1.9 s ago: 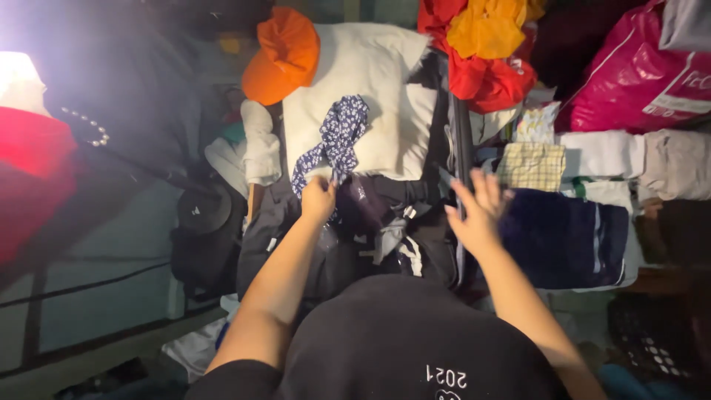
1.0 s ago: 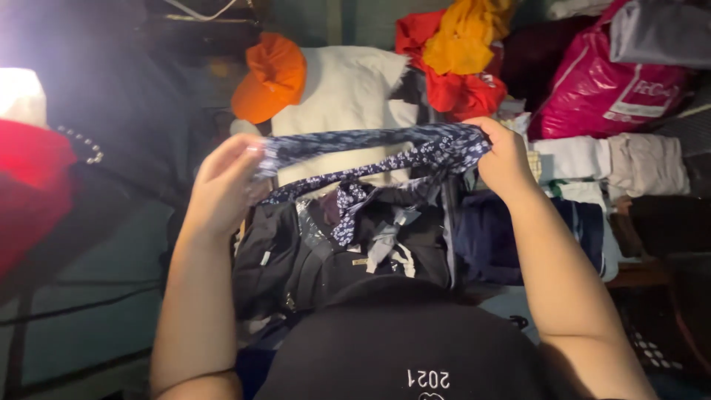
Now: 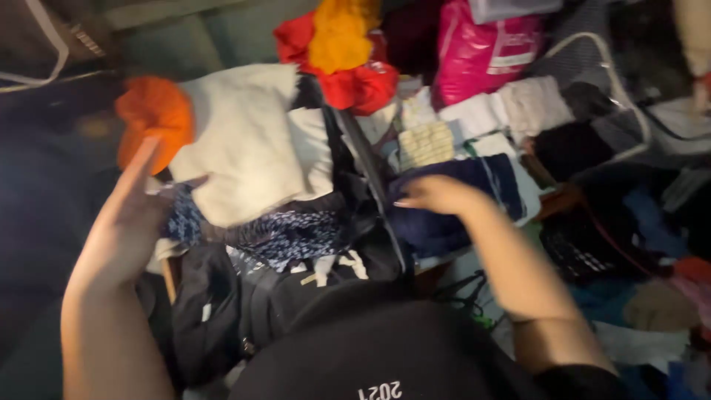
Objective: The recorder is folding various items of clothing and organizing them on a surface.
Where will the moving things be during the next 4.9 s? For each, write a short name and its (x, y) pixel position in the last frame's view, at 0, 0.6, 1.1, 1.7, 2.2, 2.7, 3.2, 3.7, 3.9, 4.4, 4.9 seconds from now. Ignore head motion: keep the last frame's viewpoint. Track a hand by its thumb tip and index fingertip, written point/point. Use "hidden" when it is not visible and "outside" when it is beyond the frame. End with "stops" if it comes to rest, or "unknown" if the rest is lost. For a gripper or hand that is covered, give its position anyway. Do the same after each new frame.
navy floral fabric sash: (283, 233) (336, 179) (345, 135) (357, 99) outside (419, 36) (328, 168) (341, 156) (341, 151) (330, 187) (308, 205)
left hand: (158, 186)/(146, 133) (316, 192)/(303, 117) (341, 137)/(331, 115) (361, 166)/(356, 170) (321, 166)/(311, 174) (262, 177)/(249, 191) (309, 175)/(306, 175) (271, 189)/(272, 207) (252, 187)/(257, 207) (247, 223)/(236, 228) (263, 196)/(265, 171)
right hand: (401, 207)/(405, 193) (339, 140)/(318, 122) (337, 81)/(318, 64) outside unknown

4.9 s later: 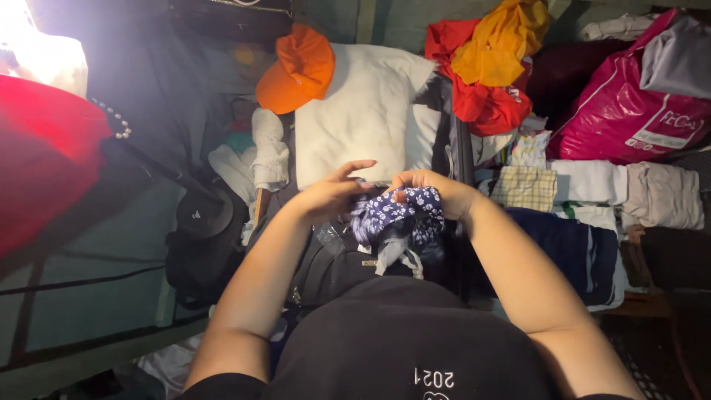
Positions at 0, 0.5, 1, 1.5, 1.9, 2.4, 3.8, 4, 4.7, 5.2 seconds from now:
navy floral fabric sash: (400, 213) (401, 204) (404, 201) (412, 179) (454, 182) (436, 205) (411, 220) (405, 225) (422, 215) (419, 220)
left hand: (364, 186)/(373, 165) (371, 196)/(377, 192) (354, 184)/(363, 191) (219, 168)/(225, 165) (211, 171)/(216, 164) (251, 174)/(252, 171) (190, 169)/(198, 170) (229, 140)/(237, 141) (450, 189)/(456, 170) (436, 198)/(450, 177)
right hand: (395, 200)/(398, 202) (397, 169)/(402, 173) (401, 167)/(413, 172) (603, 130)/(598, 130) (688, 204)/(694, 194) (636, 173)/(616, 182) (617, 205)/(611, 196) (572, 170)/(561, 158) (449, 176)/(438, 164) (457, 196)/(432, 175)

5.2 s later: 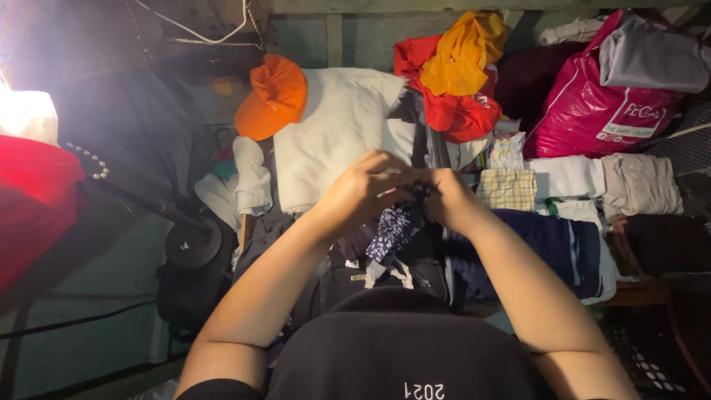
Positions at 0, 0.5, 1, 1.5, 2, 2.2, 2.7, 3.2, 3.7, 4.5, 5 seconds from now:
navy floral fabric sash: (396, 224) (393, 223) (392, 219) (387, 219) (390, 180) (413, 186) (413, 192) (395, 219) (393, 208) (462, 244) (564, 255)
left hand: (406, 200)/(416, 178) (399, 198)/(405, 183) (396, 196)/(409, 165) (392, 189)/(390, 171) (366, 170)/(361, 161) (370, 214)/(368, 210) (385, 219)/(378, 211) (386, 201)/(396, 195) (380, 189)/(393, 166) (445, 240)/(480, 234) (512, 228)/(520, 219)
right hand: (431, 199)/(405, 181) (420, 196)/(402, 178) (428, 190)/(412, 174) (408, 216)/(400, 191) (408, 187)/(405, 179) (432, 169)/(424, 158) (419, 186)/(413, 169) (402, 226)/(389, 214) (412, 236)/(392, 218) (446, 261)/(457, 237) (565, 252)/(572, 244)

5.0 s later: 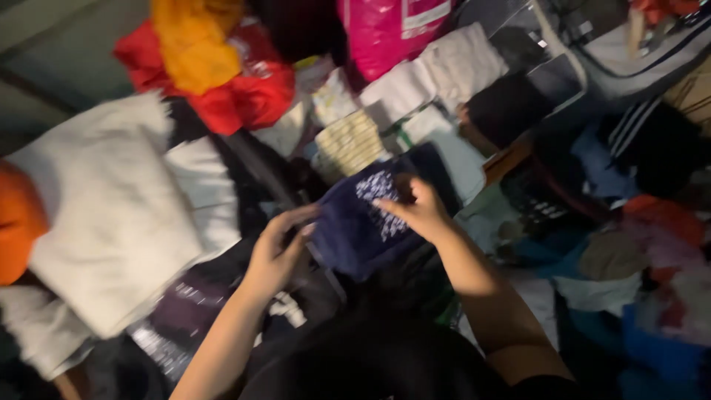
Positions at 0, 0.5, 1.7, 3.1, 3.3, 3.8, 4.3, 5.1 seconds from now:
navy floral fabric sash: (383, 203) (440, 134) (426, 115) hidden hidden hidden hidden hidden
white garment with yellow print: (206, 194) (206, 194) (206, 194) (206, 194) (207, 172) (187, 225) (200, 323) (198, 313)
left hand: (311, 228)/(315, 210) (285, 224)/(280, 215) (256, 277)/(244, 263) (226, 249)/(209, 214) (227, 218)/(222, 208) (76, 241)/(110, 231) (146, 321)/(133, 296) (37, 393)/(17, 375)
right hand: (380, 202)/(385, 186) (436, 126)/(437, 123) (436, 120)/(443, 109) (276, 299)/(272, 292) (290, 292)/(288, 284) (241, 299)/(226, 228) (237, 288)/(223, 279) (234, 306)/(231, 260)

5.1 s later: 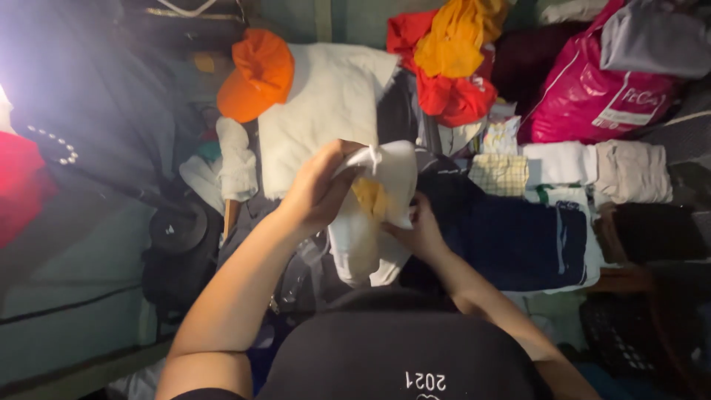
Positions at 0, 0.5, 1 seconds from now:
white garment with yellow print: (373, 211) (379, 177) (404, 183)
left hand: (351, 171)/(363, 153) (256, 114)/(257, 86) (268, 130)/(254, 87)
right hand: (385, 227)/(403, 198) (493, 172)/(509, 161) (561, 169)/(554, 159)

